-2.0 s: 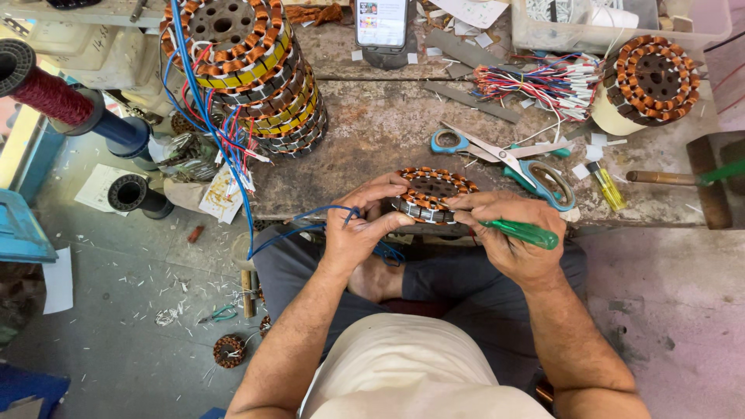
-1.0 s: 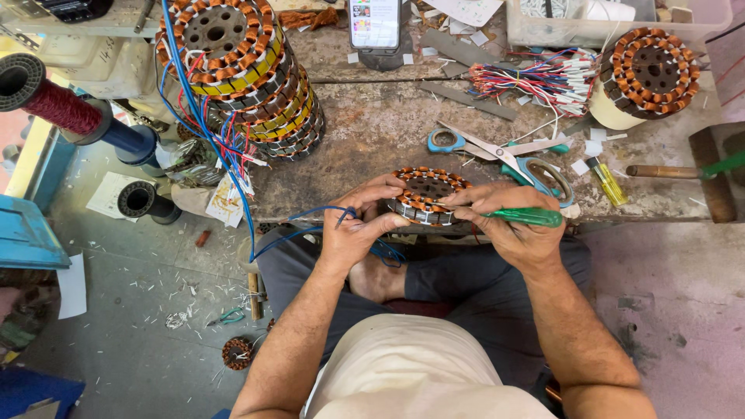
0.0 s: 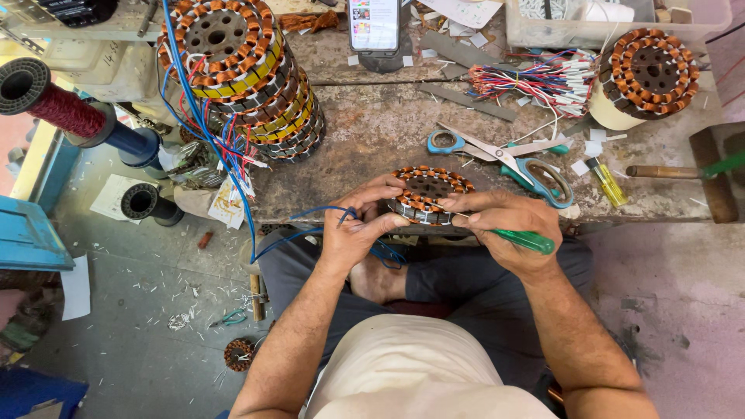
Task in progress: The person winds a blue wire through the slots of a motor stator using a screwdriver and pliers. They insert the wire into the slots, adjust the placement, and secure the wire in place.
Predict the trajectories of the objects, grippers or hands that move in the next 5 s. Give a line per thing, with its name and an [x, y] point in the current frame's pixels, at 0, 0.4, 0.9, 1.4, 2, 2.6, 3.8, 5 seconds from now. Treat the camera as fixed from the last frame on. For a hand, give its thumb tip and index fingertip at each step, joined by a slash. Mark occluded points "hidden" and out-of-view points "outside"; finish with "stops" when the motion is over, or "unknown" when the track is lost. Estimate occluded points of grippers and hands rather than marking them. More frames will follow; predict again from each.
green-handled screwdriver: [504, 233] [506, 219] [494, 178] [485, 169] [494, 180] [489, 183] [511, 225] [502, 215]
blue insulated wire: [319, 209] [320, 211] [320, 215] [321, 219] [324, 225] [324, 226] [332, 231] [332, 230]
left hand: [403, 223]/[394, 194] [404, 227]/[395, 197] [404, 231]/[396, 201] [400, 233]/[398, 206] [404, 236]/[401, 209] [404, 237]/[402, 208] stops
right hand: [459, 223]/[477, 215] [466, 217]/[477, 211] [465, 194]/[471, 183] [464, 189]/[470, 168] [468, 196]/[475, 183] [467, 198]/[477, 182] [480, 229]/[503, 219] [474, 221]/[494, 207]

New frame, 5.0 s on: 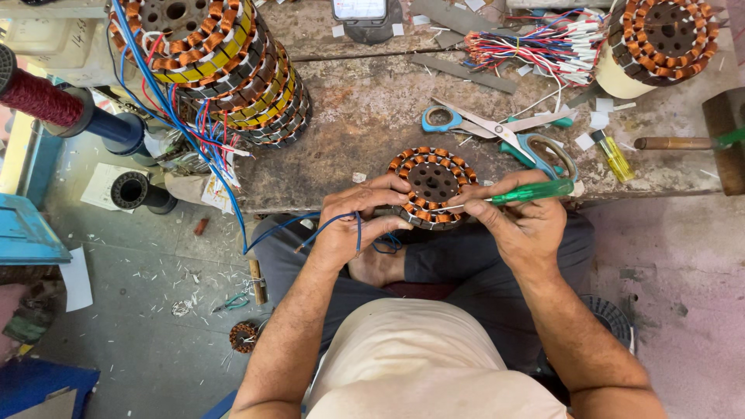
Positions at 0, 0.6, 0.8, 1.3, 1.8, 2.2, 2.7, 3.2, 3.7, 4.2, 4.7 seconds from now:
green-handled screwdriver: [505, 198] [514, 200] [508, 213] [506, 213] [505, 217] [502, 214] [500, 204] [504, 203] [500, 207] [548, 190] [475, 162]
blue insulated wire: [325, 221] [328, 225] [332, 228] [343, 235] [345, 234] [346, 234] [347, 234] [348, 235] [348, 236] [345, 234] [309, 213]
left hand: [404, 229]/[401, 199] [406, 229]/[404, 202] [405, 232]/[405, 206] [408, 234]/[408, 208] [408, 234]/[408, 208] [407, 234]/[407, 208] [409, 234]/[407, 209] [408, 235]/[408, 209] [408, 235]/[408, 211] [404, 232]/[406, 207] [391, 217]/[380, 187]
right hand: [475, 205]/[496, 189] [480, 205]/[505, 191] [475, 216]/[499, 205] [474, 220]/[495, 206] [472, 218]/[495, 208] [469, 218]/[491, 204] [469, 212]/[488, 195] [473, 211]/[492, 195] [469, 216]/[489, 199] [514, 191]/[542, 183] [477, 178]/[482, 151]

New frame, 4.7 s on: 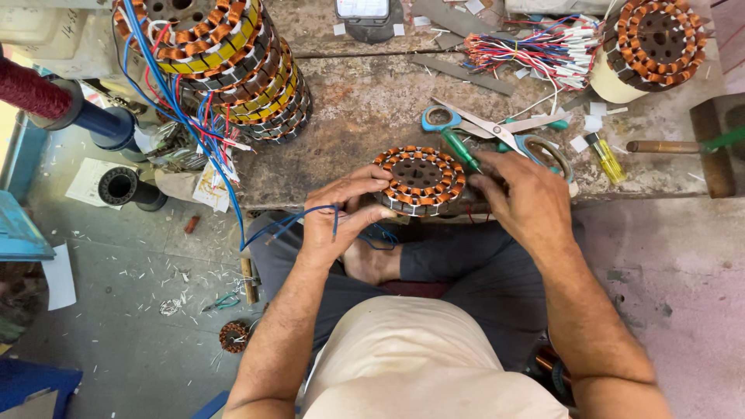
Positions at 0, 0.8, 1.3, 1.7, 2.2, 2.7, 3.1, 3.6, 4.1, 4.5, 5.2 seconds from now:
copper-wound motor stator: [419, 180] [403, 183] stops
green-handled screwdriver: [471, 163] [454, 167] stops
teal-handled needle-nose pliers: [512, 136] [512, 136] [512, 136] [504, 140] [502, 137] [587, 79] [532, 178] [464, 203] [463, 206] [463, 208] [469, 205]
blue-handled scissors: [501, 132] [500, 131] [492, 113] [487, 118] stops
blue insulated wire: [309, 211] [312, 228] [323, 233] stops
left hand: [389, 215]/[380, 186] [383, 228]/[377, 200] [385, 231]/[380, 203] stops
right hand: [473, 178]/[479, 152] [513, 158]/[524, 142] [511, 136]/[517, 128] [508, 161]/[527, 156] [514, 154]/[529, 148] [630, 98]/[572, 114] [516, 203]/[526, 191] [477, 197]/[466, 177] [468, 198]/[458, 176] [473, 200]/[461, 180] [489, 206]/[484, 196]

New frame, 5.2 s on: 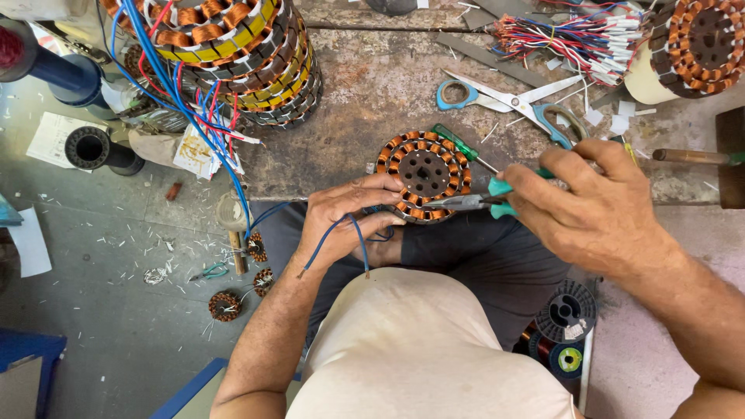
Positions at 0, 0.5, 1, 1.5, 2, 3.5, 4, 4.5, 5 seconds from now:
green-handled screwdriver: [476, 156] [476, 156] [476, 156] [476, 156] [476, 156] [476, 156] [477, 152] [540, 148] [503, 203]
teal-handled needle-nose pliers: [494, 199] [496, 198] [499, 206] [495, 215] [495, 214] [528, 169] [516, 143] [523, 149] [523, 149]
blue insulated wire: [332, 226] [331, 225] [334, 224] [335, 226] [338, 226] [324, 220] [327, 215] [322, 215] [314, 208]
left hand: [396, 224]/[396, 196] [397, 224]/[397, 196] [398, 224]/[399, 196] [401, 224]/[399, 197] [400, 222]/[401, 197] [397, 219]/[395, 191] [396, 216]/[394, 189] [396, 216]/[394, 188] [396, 214]/[390, 182]
right hand: [518, 205]/[515, 193] [518, 207]/[514, 190] [513, 229]/[522, 205] [507, 242]/[527, 217] [505, 244]/[525, 221] [522, 192]/[547, 181] [485, 177]/[494, 154] [516, 172]/[531, 131] [462, 205]/[496, 189]

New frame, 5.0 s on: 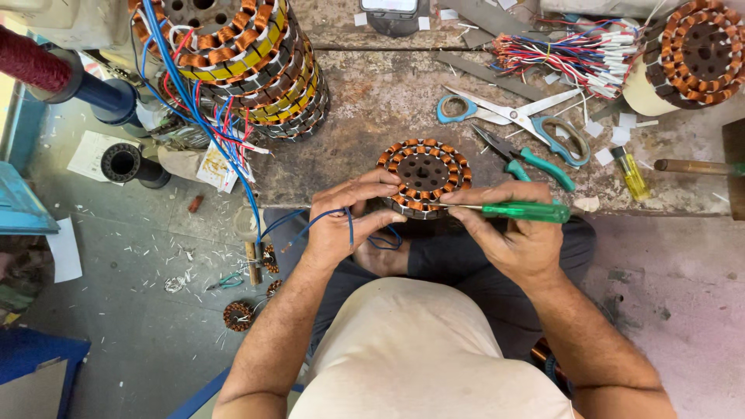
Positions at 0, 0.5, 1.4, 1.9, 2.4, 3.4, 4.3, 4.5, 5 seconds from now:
green-handled screwdriver: [498, 208] [491, 222] [495, 198] [497, 203] [498, 200] [506, 183] [475, 180] stops
blue insulated wire: [321, 214] [318, 210] [328, 220] [328, 218] [327, 215] [338, 221] [372, 219] stops
right hand: [460, 211]/[491, 195] [448, 212]/[477, 204] [457, 200]/[482, 186] [459, 203]/[493, 193] [458, 202]/[494, 188] [468, 191]/[499, 172] [448, 191]/[465, 175] [449, 186]/[469, 170] [453, 184]/[474, 167]

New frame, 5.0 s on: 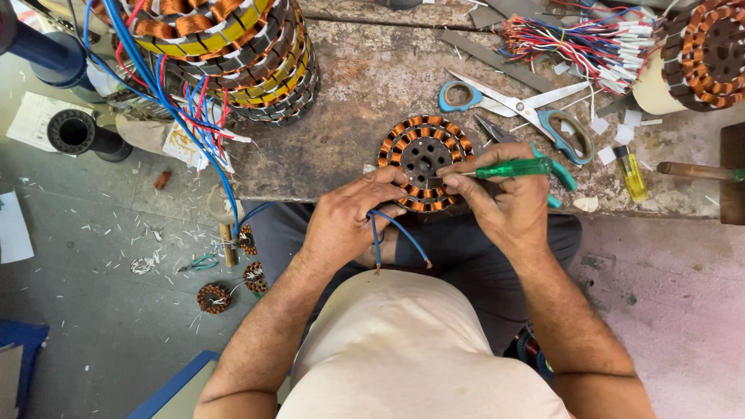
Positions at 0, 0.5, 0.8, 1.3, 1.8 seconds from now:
green-handled screwdriver: [489, 172] [490, 171] [489, 172] [511, 164] [528, 107]
blue insulated wire: [372, 214] [373, 213] [373, 213] [372, 214] [307, 220]
left hand: [399, 214]/[400, 194] [401, 214]/[402, 194] [401, 214]/[401, 194] [400, 217]/[400, 195] [339, 222]/[352, 189]
right hand: [458, 178]/[483, 162] [457, 178]/[483, 161] [455, 180]/[480, 162] [476, 169]/[504, 150] [528, 139]/[546, 106]

